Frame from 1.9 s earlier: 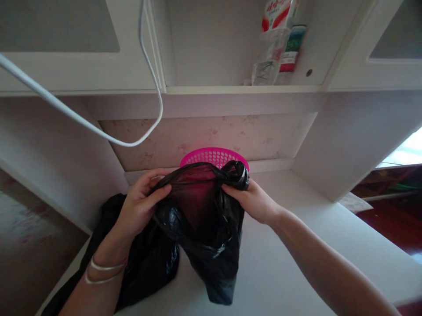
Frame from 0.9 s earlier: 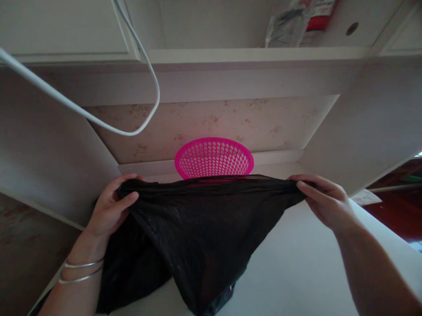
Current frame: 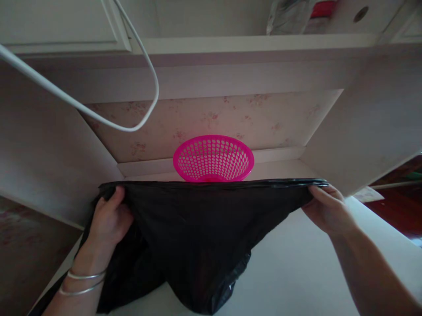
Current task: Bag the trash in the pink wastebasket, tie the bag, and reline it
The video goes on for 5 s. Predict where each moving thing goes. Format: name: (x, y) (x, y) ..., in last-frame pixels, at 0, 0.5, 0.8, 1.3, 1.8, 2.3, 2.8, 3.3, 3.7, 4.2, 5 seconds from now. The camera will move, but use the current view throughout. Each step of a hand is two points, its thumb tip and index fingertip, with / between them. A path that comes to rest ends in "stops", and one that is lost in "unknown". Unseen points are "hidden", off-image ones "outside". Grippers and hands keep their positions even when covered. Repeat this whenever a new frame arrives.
filled black trash bag: (208, 241) (213, 235) (211, 240) (208, 249) (215, 251) (214, 262) (213, 261) (215, 262) (216, 264) (213, 271) (216, 266)
left hand: (127, 187)/(129, 184) (74, 189)/(100, 178) (141, 211)/(138, 195) (160, 186)/(162, 194) (220, 197)/(216, 190) (228, 226)/(230, 200) (219, 213)/(222, 209) (219, 221)/(222, 210) (217, 202)/(208, 203) (231, 241)/(237, 226) (224, 231)/(224, 235)
right hand: (304, 185)/(303, 182) (355, 183)/(354, 157) (319, 230)/(284, 180) (285, 189)/(279, 204) (241, 220)/(220, 197) (224, 213)/(222, 215) (238, 211)/(225, 212) (232, 220)/(224, 217) (240, 218)/(232, 221) (231, 229)/(233, 232) (237, 190)/(232, 192)

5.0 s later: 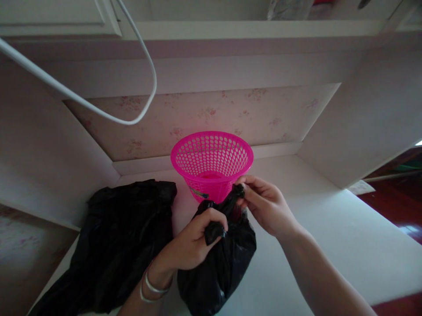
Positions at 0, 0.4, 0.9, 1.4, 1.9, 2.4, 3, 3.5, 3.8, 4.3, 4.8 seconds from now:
filled black trash bag: (219, 263) (216, 263) (218, 267) (214, 272) (218, 274) (224, 269) (225, 262) (227, 259) (226, 263) (220, 272) (221, 285)
left hand: (226, 228)/(226, 232) (224, 227)/(220, 224) (228, 229)/(223, 226) (224, 212)/(223, 208) (224, 230)/(243, 223) (226, 239)/(243, 234) (205, 243)/(230, 247) (201, 302)/(210, 303) (207, 292)/(214, 287) (232, 214)/(235, 220) (240, 216)/(239, 227)
right hand: (239, 187)/(233, 188) (236, 242)/(242, 247) (242, 225)/(237, 222) (228, 252)/(217, 246) (243, 232)/(225, 206) (242, 228)/(224, 201) (235, 215)/(232, 210) (242, 195)/(242, 195) (245, 193)/(244, 189) (253, 228)/(248, 218) (210, 250)/(214, 241)

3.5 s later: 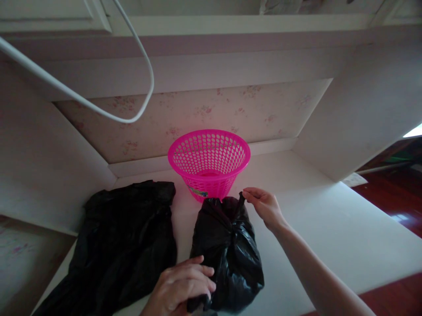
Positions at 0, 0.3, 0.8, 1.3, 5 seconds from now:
filled black trash bag: (228, 255) (227, 260) (222, 275) (223, 288) (298, 183)
left hand: (204, 299)/(212, 299) (209, 287)/(216, 283) (231, 211)/(234, 216) (239, 211)/(238, 222) unknown
right hand: (240, 191)/(241, 192) (243, 189)/(242, 186) (252, 222)/(247, 213) (211, 247)/(215, 238) (209, 247)/(210, 241)

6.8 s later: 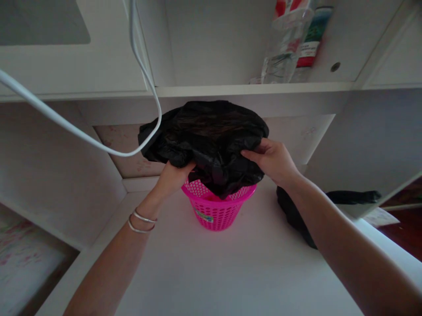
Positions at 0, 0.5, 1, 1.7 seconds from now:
empty black bin liner: (211, 145) (210, 159) (212, 168) (215, 173)
left hand: (201, 159)/(198, 151) (196, 190)/(193, 173) (179, 171)/(173, 159) (184, 178)/(183, 171)
right hand: (240, 153)/(240, 148) (240, 170)/(239, 173) (250, 176)/(247, 172) (252, 176)/(250, 173)

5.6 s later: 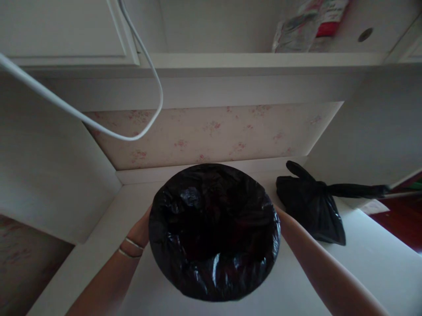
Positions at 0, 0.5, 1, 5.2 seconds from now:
empty black bin liner: (214, 230) (212, 235) (210, 232) (217, 253)
pink plastic wastebasket: (214, 239) (212, 242) (212, 242) (220, 251)
left hand: (171, 215)/(176, 200) (157, 193)/(161, 185) (179, 200)/(178, 209) (181, 292)/(177, 301)

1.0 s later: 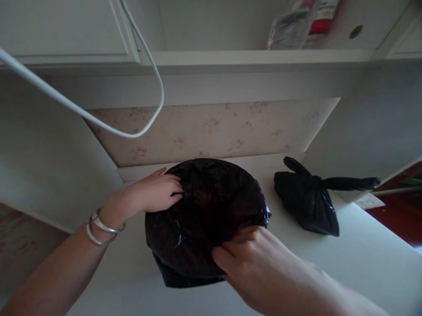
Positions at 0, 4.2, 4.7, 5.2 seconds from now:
empty black bin liner: (208, 221) (214, 237) (209, 235) (207, 235)
pink plastic wastebasket: (210, 228) (216, 237) (213, 236) (211, 238)
left hand: (179, 193)/(178, 202) (181, 270)/(177, 279) (154, 233)/(164, 233) (176, 266)/(174, 283)

